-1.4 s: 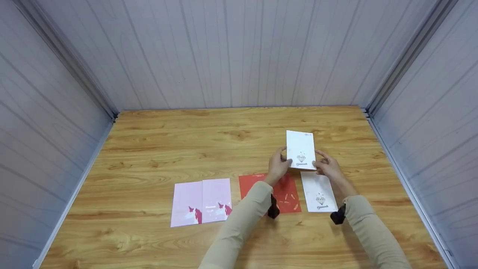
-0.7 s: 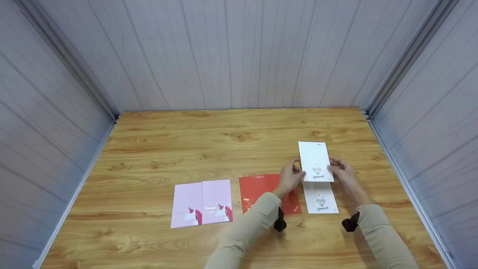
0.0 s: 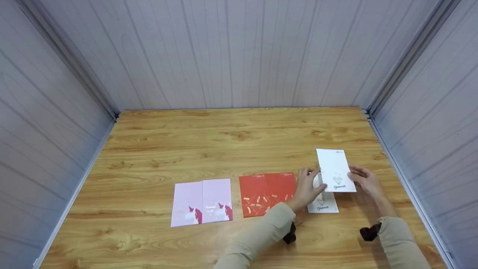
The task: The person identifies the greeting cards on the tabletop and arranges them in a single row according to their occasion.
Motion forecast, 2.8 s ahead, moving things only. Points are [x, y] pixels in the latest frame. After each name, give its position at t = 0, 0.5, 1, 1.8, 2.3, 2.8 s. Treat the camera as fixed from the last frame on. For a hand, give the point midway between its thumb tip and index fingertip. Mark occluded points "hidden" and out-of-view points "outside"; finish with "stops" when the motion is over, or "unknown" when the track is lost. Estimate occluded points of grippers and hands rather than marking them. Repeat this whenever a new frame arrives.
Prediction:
white greeting card with diamond drawing: [336, 170] [347, 181] [351, 188] [348, 191] stops
left hand: [322, 174] [334, 187] [337, 194] [334, 198] stops
right hand: [345, 168] [357, 179] [361, 184] [359, 186] stops

